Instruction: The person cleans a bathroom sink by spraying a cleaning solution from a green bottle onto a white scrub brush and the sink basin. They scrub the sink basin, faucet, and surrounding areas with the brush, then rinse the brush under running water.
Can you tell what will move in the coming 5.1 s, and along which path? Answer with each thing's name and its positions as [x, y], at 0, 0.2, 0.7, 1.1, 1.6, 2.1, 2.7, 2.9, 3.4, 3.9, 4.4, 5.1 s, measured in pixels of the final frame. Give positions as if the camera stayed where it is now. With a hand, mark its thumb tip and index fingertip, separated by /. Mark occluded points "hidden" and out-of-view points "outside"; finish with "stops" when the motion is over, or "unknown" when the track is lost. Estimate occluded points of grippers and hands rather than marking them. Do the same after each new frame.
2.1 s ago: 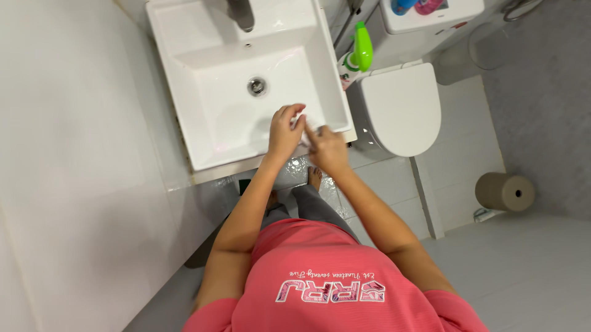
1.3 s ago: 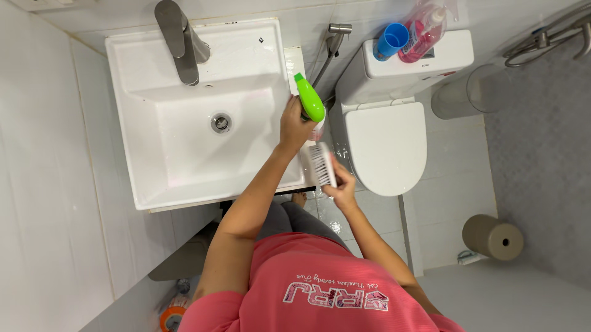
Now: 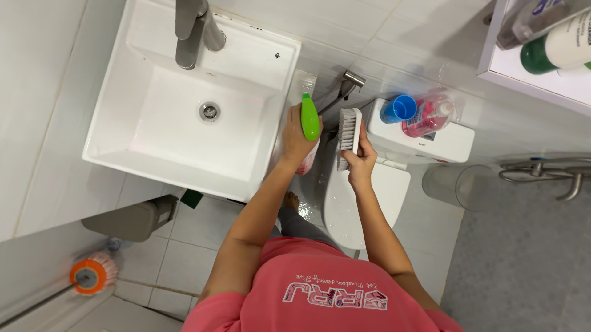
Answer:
spray bottle with green trigger head: [308, 135] [302, 142] [278, 185] [271, 178] [283, 164] [289, 149] [282, 166] [271, 180] [260, 202] [258, 229] [262, 244] [251, 253]
white scrub brush: [349, 137] [345, 135] [315, 119] [283, 96] [299, 75] [302, 69] [302, 69] [285, 128] [278, 143] [281, 171] [295, 156] [252, 167]
left hand: [319, 118]/[304, 105] [313, 127]/[300, 114] [290, 171]/[279, 158] [286, 167]/[271, 151] [299, 156]/[286, 139] [303, 139]/[288, 123] [295, 156]/[282, 141] [285, 172]/[275, 157] [278, 191]/[267, 174] [275, 218]/[264, 197] [273, 236]/[265, 218] [263, 230]/[248, 220]
right hand: [345, 153]/[358, 121] [340, 149]/[353, 118] [312, 128]/[318, 106] [282, 89]/[284, 89] [300, 65]/[295, 64] [311, 53]/[302, 56] [296, 76]/[302, 63] [283, 118]/[295, 107] [277, 133]/[290, 118] [282, 172]/[291, 155] [294, 163]/[301, 146] [248, 183]/[258, 159]

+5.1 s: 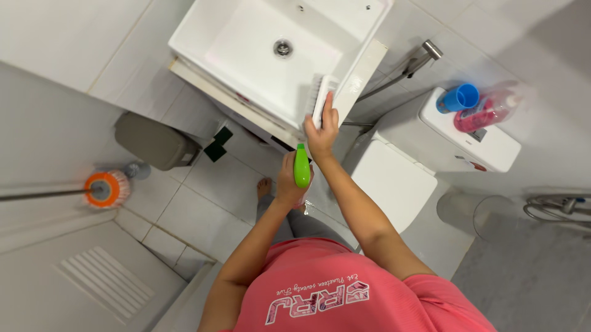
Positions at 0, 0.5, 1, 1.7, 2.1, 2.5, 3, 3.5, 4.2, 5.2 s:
spray bottle with green trigger head: [301, 177] [261, 174] [212, 139] [201, 129] [188, 121] [187, 111] [182, 83] [173, 26] outside outside
white scrub brush: [322, 101] [316, 146] [259, 100] [311, 128] [207, 71] [204, 54] [206, 26] outside outside hidden
left hand: [310, 167]/[300, 152] [268, 159]/[265, 150] [223, 127]/[215, 112] [214, 119]/[208, 100] [198, 105]/[183, 88] [193, 93]/[181, 79] [186, 66]/[173, 50] outside outside outside
right hand: [311, 117]/[333, 93] [313, 161]/[306, 145] [262, 118]/[244, 103] [317, 142]/[299, 131] [216, 91]/[202, 73] [216, 74]/[209, 61] [226, 55]/[203, 32] outside outside outside

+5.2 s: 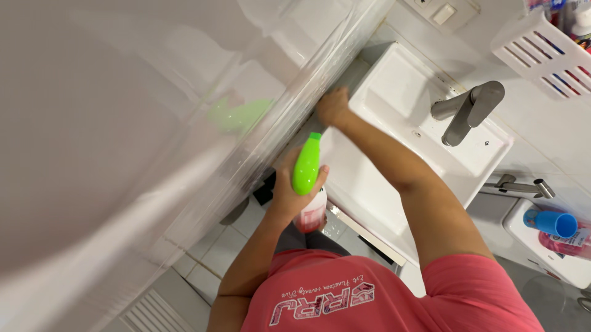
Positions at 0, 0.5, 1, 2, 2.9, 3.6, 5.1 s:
spray bottle with green trigger head: [309, 187] [295, 205] [312, 204] [381, 190] [418, 201] [427, 175] [410, 177]
white scrub brush: hidden hidden [302, 143] [417, 101] [467, 175] [488, 204] [469, 158]
left hand: [325, 168]/[316, 149] [314, 184]/[311, 164] [333, 185]/[331, 161] [405, 176]/[402, 156] [443, 188]/[443, 170] [459, 158]/[459, 141] [432, 169]/[435, 149]
right hand: [324, 121]/[323, 113] [311, 120]/[313, 116] [303, 163]/[296, 151] [382, 113]/[411, 85] [454, 188]/[477, 170] [482, 231]/[481, 202] [458, 176]/[484, 150]

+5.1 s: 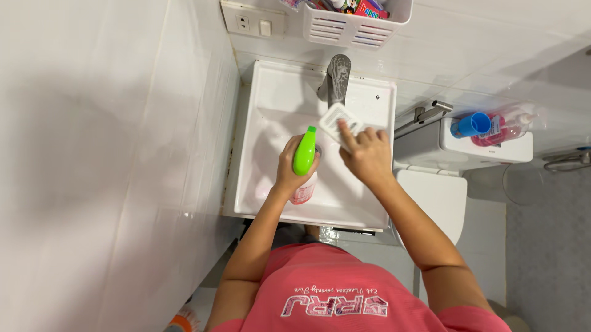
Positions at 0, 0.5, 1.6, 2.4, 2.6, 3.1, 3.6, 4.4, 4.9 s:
spray bottle with green trigger head: [304, 170] [306, 164] [319, 153] [321, 153] [309, 158] [295, 172] [284, 165] [289, 164] [282, 167]
white scrub brush: [345, 127] [349, 116] [350, 97] [357, 85] [358, 99] [318, 88] [314, 98] [352, 122] [375, 105]
left hand: [317, 154]/[309, 137] [318, 149]/[312, 131] [337, 139]/[334, 108] [337, 142]/[332, 109] [324, 143]/[314, 120] [307, 150]/[298, 132] [295, 149]/[283, 132] [301, 152]/[292, 134] [293, 155]/[284, 137]
right hand: [348, 144]/[349, 117] [341, 127]/[356, 104] [347, 104]/[354, 88] [357, 101]/[366, 75] [359, 116]/[355, 83] [314, 99]/[309, 74] [314, 114]/[308, 93] [347, 131]/[356, 107] [355, 111]/[374, 92]

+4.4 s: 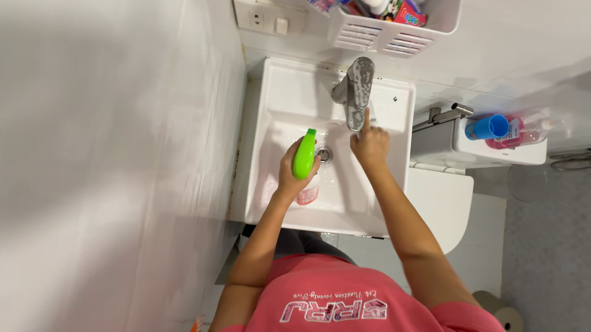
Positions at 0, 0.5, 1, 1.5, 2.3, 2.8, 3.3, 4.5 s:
spray bottle with green trigger head: [306, 171] [299, 173] [298, 178] [292, 188] [275, 205] [284, 203] [298, 189] [304, 189]
white scrub brush: [368, 124] [392, 106] [365, 133] [318, 95] [293, 130] [309, 149] [364, 148] [358, 157]
left hand: [319, 157]/[309, 138] [310, 161]/[302, 142] [308, 165]/[298, 146] [300, 174]/[289, 157] [280, 190]/[265, 177] [285, 190]/[268, 177] [303, 177]/[288, 163] [311, 175]/[300, 160]
right hand: [361, 133]/[372, 108] [370, 112]/[392, 93] [355, 141]/[358, 126] [311, 111]/[320, 82] [298, 140]/[286, 127] [312, 163]/[312, 139] [354, 167]/[363, 139] [349, 156]/[366, 140]

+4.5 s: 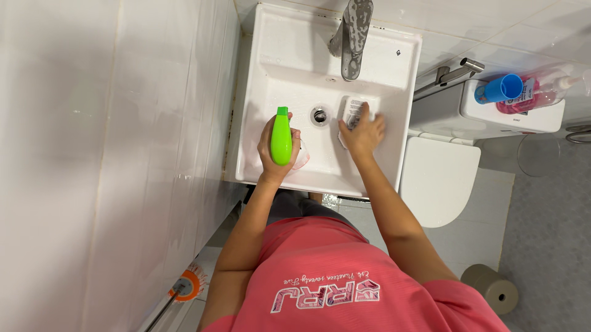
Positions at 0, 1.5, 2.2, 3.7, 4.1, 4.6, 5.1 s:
spray bottle with green trigger head: [287, 147] [247, 145] [258, 182] [260, 207] [264, 191] [339, 162] [364, 154]
white scrub brush: [353, 120] [291, 156] [296, 151] [336, 157] [355, 150] [392, 143] [396, 104]
left hand: [296, 132]/[284, 114] [250, 133]/[223, 114] [257, 166]/[235, 148] [267, 193]/[257, 175] [272, 179]/[265, 156] [355, 153]/[354, 136] [377, 143]/[372, 126]
right hand: [343, 119]/[363, 102] [300, 171]/[279, 149] [303, 167]/[289, 138] [341, 168]/[321, 147] [353, 165]/[357, 134] [396, 148]/[388, 135] [398, 109]/[396, 97]

